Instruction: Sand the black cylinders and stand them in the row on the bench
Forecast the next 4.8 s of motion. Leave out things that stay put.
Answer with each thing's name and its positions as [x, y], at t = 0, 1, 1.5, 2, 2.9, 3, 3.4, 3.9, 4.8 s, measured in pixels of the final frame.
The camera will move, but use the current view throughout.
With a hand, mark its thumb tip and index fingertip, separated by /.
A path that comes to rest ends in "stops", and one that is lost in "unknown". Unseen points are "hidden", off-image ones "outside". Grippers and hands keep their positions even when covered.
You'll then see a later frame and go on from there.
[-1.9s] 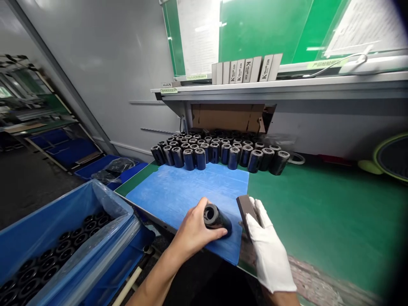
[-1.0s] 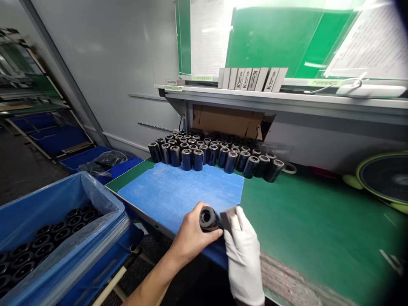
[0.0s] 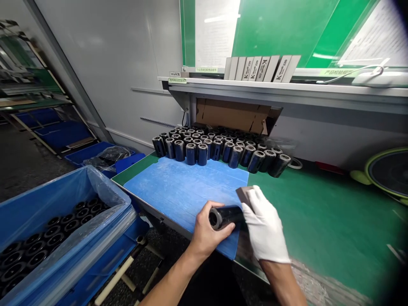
black cylinder: [226, 218] hidden hidden hidden [232, 211] [219, 217] [236, 213] [230, 212] [236, 210]
gray sanding block: [246, 199] hidden hidden [231, 222] [227, 220] [226, 199] [223, 217] [257, 208] [222, 212]

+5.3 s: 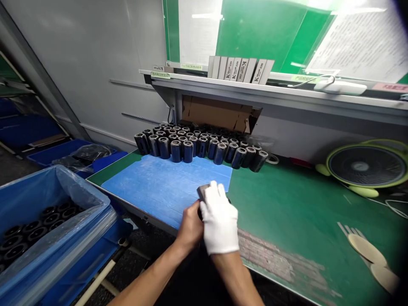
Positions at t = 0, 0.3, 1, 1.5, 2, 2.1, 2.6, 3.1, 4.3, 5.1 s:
black cylinder: [203, 212] [214, 213] [218, 217] [218, 214] [219, 216] [216, 213] [220, 217] [208, 216] [206, 216] [205, 212]
gray sanding block: [204, 193] [236, 210] [219, 226] [253, 215] [221, 227] [225, 210] [263, 198] [221, 206] [224, 207] [220, 191]
left hand: [212, 214]/[214, 205] [217, 223]/[213, 206] [215, 223]/[215, 206] [219, 226]/[215, 207] [217, 226]/[218, 207] [218, 226]/[218, 207] [219, 229]/[217, 209] [212, 224]/[209, 207] [205, 228]/[208, 206] [207, 228]/[209, 205]
right hand: [214, 206]/[214, 190] [234, 215]/[241, 198] [222, 217]/[224, 197] [252, 221]/[262, 206] [226, 224]/[228, 204] [226, 224]/[228, 204] [259, 200]/[269, 192] [222, 217]/[218, 201] [231, 213]/[232, 196] [222, 213]/[220, 197]

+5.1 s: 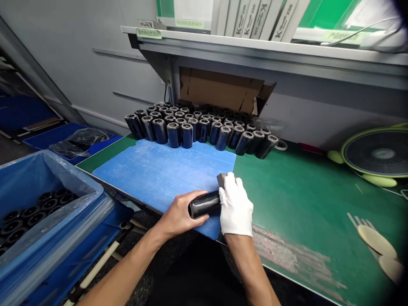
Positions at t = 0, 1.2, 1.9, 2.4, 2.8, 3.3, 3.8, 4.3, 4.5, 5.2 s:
black cylinder: [205, 204] [210, 207] [208, 205] [210, 207] [220, 204] [220, 204] [209, 208] stops
gray sanding block: [222, 182] [252, 187] [224, 190] [224, 187] [194, 203] [200, 210] [212, 216] [241, 179] [276, 196] [241, 219]
right hand: [224, 206]/[222, 188] [250, 192]/[258, 179] [216, 208]/[219, 187] [217, 205]/[217, 186] [212, 205]/[209, 186] [213, 208]/[214, 187] [214, 212]/[218, 191] [244, 194]/[245, 178] [305, 197]/[281, 184] [239, 227]/[247, 205]

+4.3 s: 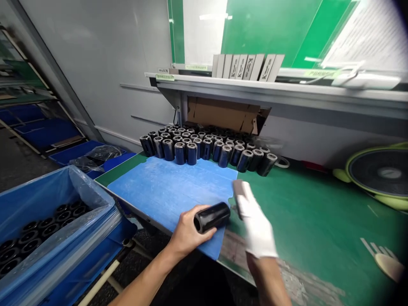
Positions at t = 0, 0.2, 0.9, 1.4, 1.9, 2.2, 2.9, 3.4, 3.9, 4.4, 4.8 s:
gray sanding block: [239, 192] [274, 209] [241, 233] [219, 215] [223, 225] [220, 213] [244, 199] [225, 205] [223, 205] [250, 206] [230, 203]
right hand: [242, 206]/[244, 191] [301, 211]/[279, 197] [239, 241]/[247, 218] [222, 233]/[218, 211] [225, 231]/[222, 211] [223, 231]/[221, 209] [242, 206]/[245, 190] [228, 223]/[225, 205] [229, 225]/[225, 206] [248, 207]/[259, 193] [233, 220]/[231, 203]

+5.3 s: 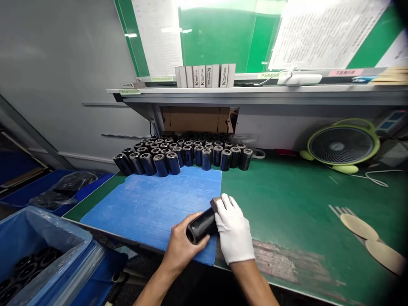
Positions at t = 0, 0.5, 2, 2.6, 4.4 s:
black cylinder: [203, 225] [204, 226] [203, 226] [189, 217] [185, 172]
gray sanding block: [216, 205] [230, 196] [218, 211] [250, 216] hidden
left hand: [206, 240]/[204, 218] [205, 240]/[204, 218] [205, 242]/[204, 218] [189, 237]/[182, 210] [195, 168]/[189, 162]
right hand: [224, 227]/[217, 211] [231, 202]/[228, 189] [219, 228]/[216, 211] [251, 223]/[254, 209] unknown

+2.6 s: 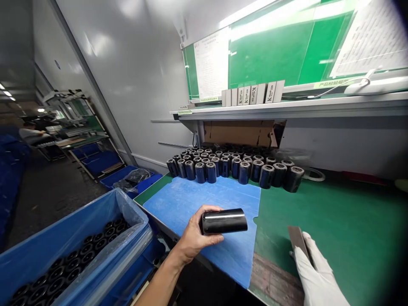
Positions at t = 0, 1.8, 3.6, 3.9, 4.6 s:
black cylinder: [224, 222] [222, 179] [223, 171] stops
gray sanding block: [298, 244] hidden [350, 239] [362, 247] [312, 183]
left hand: [226, 240]/[220, 213] [232, 176]/[226, 169] unknown

